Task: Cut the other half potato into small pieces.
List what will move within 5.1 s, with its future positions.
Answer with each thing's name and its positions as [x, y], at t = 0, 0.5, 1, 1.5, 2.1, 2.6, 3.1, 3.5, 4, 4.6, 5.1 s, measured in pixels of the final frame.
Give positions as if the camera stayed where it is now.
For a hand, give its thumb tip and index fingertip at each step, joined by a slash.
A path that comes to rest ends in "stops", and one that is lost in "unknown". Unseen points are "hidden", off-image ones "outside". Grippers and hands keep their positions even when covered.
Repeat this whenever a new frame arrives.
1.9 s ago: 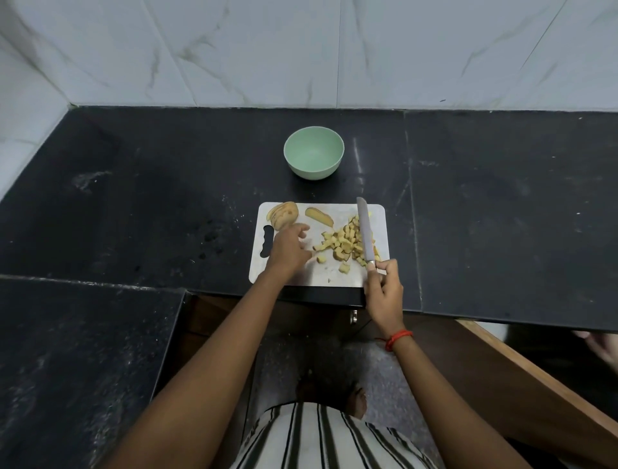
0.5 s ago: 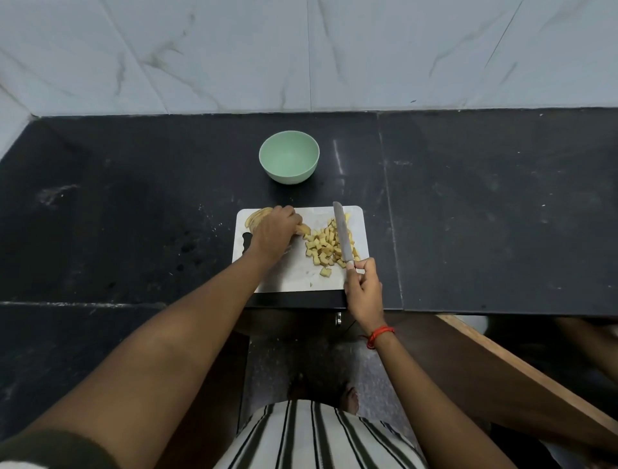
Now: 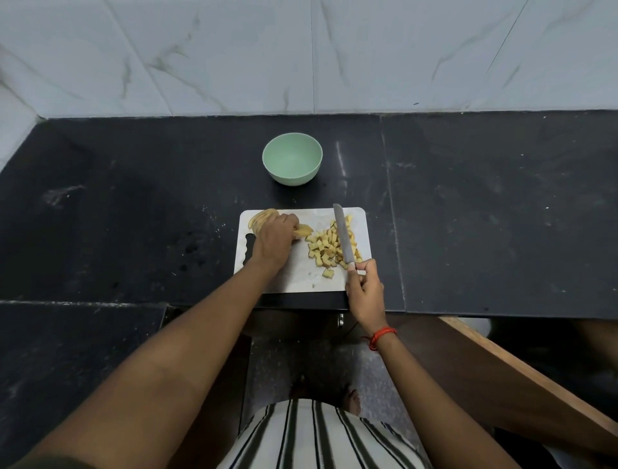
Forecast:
kitchen knife: [346, 246] [343, 246] [307, 259] [310, 254] [306, 255] [300, 258] [299, 259] [300, 259] [297, 258] [307, 274] [322, 300]
wide potato slice: [302, 231] [297, 258] [291, 260] [295, 267] [298, 259] stops
left hand: [291, 233]/[292, 230] [295, 253]/[290, 249] [293, 265]/[289, 254] [283, 277]/[295, 259] [301, 276]/[292, 258] [298, 270]/[294, 264] stops
right hand: [352, 265]/[352, 271] [348, 266]/[350, 272] [320, 283]/[325, 291] [320, 277]/[321, 280] [316, 277]/[319, 282] [309, 280]/[312, 280] [306, 280]/[307, 271] [308, 281]/[310, 279] [304, 281]/[303, 270] [318, 300]/[315, 287] [332, 325]/[335, 320]

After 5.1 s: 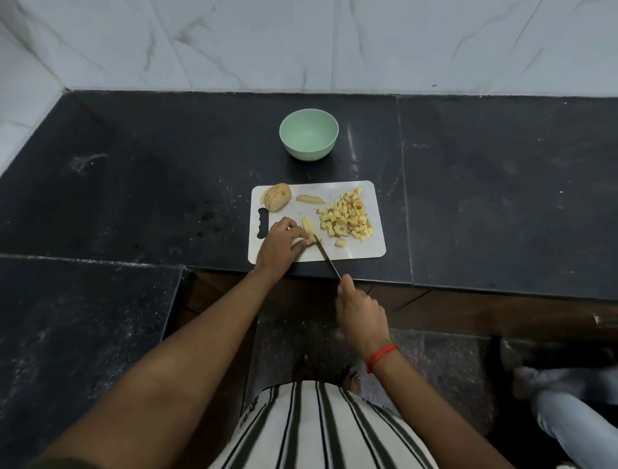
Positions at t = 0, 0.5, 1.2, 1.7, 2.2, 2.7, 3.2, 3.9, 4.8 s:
kitchen knife: [332, 267] [333, 226] [316, 227] [314, 223] [312, 221] [322, 242] [312, 230] stops
left hand: [310, 241]/[305, 238] [301, 232]/[317, 226] [305, 229]/[299, 218] [306, 229]/[302, 220] [306, 229]/[302, 219] [305, 230]/[302, 220] [301, 231]/[299, 223] stops
right hand: [341, 291]/[344, 286] [341, 247]/[345, 254] [322, 247]/[324, 248] [323, 245]/[323, 231] [321, 242]/[322, 231] [331, 271]/[332, 262] [320, 252]/[322, 247] [322, 254]/[322, 237] [319, 253]/[320, 245]

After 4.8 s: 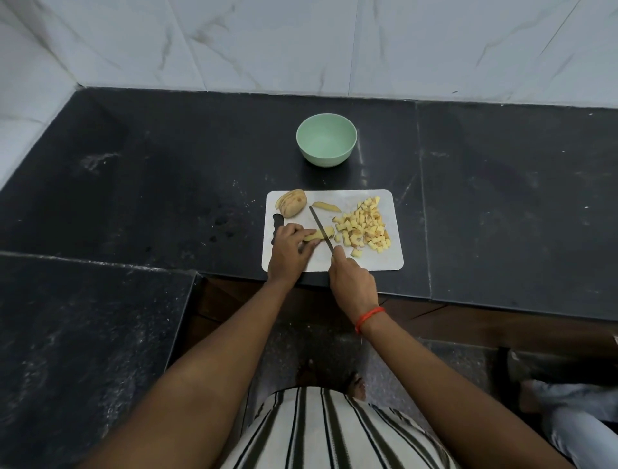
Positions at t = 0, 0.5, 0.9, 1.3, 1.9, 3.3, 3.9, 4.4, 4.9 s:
kitchen knife: [326, 238] [333, 253] [332, 241] [325, 233] [333, 251] [339, 267] [320, 239] [322, 238] [347, 247]
left hand: [316, 239]/[311, 231] [316, 239]/[311, 232] [313, 241]/[307, 232] [317, 237]/[311, 230] [316, 238]/[311, 231] [316, 237]/[313, 231] [314, 240]/[311, 235] [313, 238]/[311, 235] [317, 241]/[314, 218]
right hand: [335, 263]/[337, 255] [343, 281]/[343, 269] [341, 266]/[346, 271] [335, 259]/[336, 251] [340, 277]/[342, 269] [344, 293]/[348, 287] [329, 262]/[331, 259] [332, 263]/[332, 253] [356, 274]/[362, 281]

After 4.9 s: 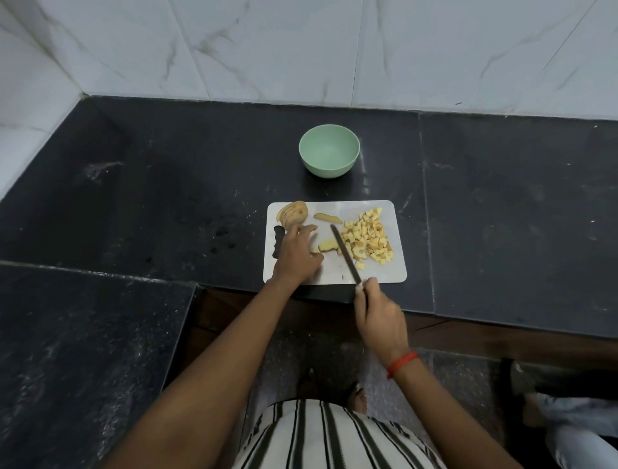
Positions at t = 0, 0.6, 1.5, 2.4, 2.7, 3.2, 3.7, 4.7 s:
kitchen knife: [350, 262] [385, 230] [401, 228] [405, 228] [403, 229] [400, 228] [397, 229] [390, 229]
wide potato slice: [327, 246] [338, 239] hidden hidden hidden hidden hidden hidden
narrow potato slice: [327, 219] [327, 219] [327, 219] [334, 220] [337, 220] [327, 243] [328, 243] [332, 243]
left hand: [319, 254]/[316, 230] [336, 247]/[337, 238] [316, 263]/[312, 244] [335, 231]/[348, 211] [326, 217]/[334, 213] [325, 238]/[321, 230] [335, 251]/[333, 242] [338, 248]/[328, 236]
right hand: [359, 289]/[364, 297] [387, 260]/[392, 266] [398, 256]/[401, 265] [404, 252]/[405, 259] [404, 253]/[403, 260] [400, 254]/[401, 262] [397, 256]/[399, 263] [392, 257]/[396, 263]

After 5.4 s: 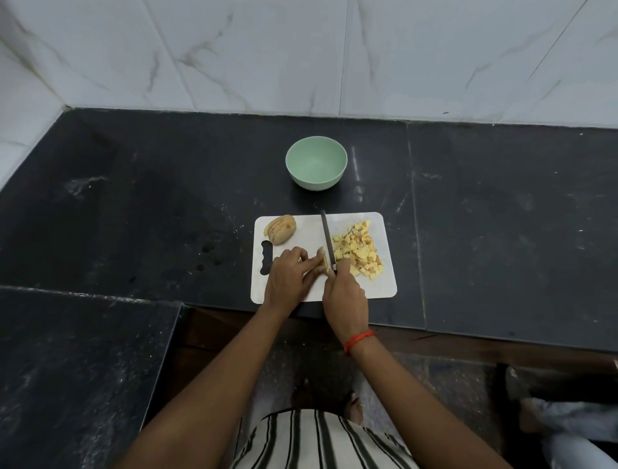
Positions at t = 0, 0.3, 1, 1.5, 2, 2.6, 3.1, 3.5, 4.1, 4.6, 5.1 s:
kitchen knife: [330, 249] [323, 249] [322, 249] [321, 252] [325, 267] [345, 264] [354, 241] [337, 247] [326, 257] [336, 283] [323, 261]
narrow potato slice: [324, 261] [321, 261] [319, 258] [318, 259] [320, 261] [324, 263] [323, 262] [314, 255] stops
left hand: [321, 262]/[322, 249] [319, 264]/[319, 253] [319, 261]/[316, 261] [317, 260]/[314, 264] [318, 262]/[314, 263] [315, 263]/[317, 248] [318, 259]/[315, 255] [316, 259]/[310, 248] [320, 253]/[318, 251] [319, 254]/[317, 252] [315, 255]/[313, 254]
right hand: [331, 274]/[334, 267] [328, 271]/[331, 269] [329, 275]/[327, 263] [328, 279]/[325, 269] [333, 299]/[329, 286] [352, 294]/[353, 299] [358, 268]/[360, 270] [346, 273]/[347, 277] [334, 280]/[336, 274] [345, 313]/[347, 307] [331, 287]/[334, 284]

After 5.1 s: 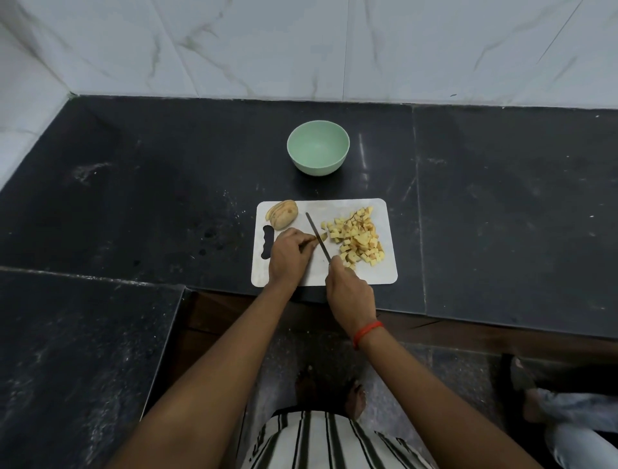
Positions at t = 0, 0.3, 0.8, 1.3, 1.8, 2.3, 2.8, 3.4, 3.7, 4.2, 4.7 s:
kitchen knife: [323, 246] [323, 249] [328, 258] [319, 250] [331, 276] [317, 253] [327, 276] [312, 253] [311, 253] [326, 274] [376, 224]
left hand: [316, 240]/[314, 239] [314, 241]/[313, 239] [310, 243]/[307, 241] [310, 244]/[309, 243] [308, 247]/[304, 242] [305, 245]/[304, 245] [304, 245]/[303, 244] [303, 248]/[302, 247] [302, 248]/[301, 248] [297, 244]/[300, 235] [331, 241]/[328, 236]
right hand: [331, 271]/[334, 269] [331, 281]/[333, 270] [336, 285]/[340, 287] [328, 275]/[330, 270] [340, 305]/[344, 309] [325, 276]/[328, 274] [336, 309]/[338, 298] [321, 281]/[324, 278] [321, 279]/[323, 275] [336, 301]/[340, 306] [381, 252]/[383, 260]

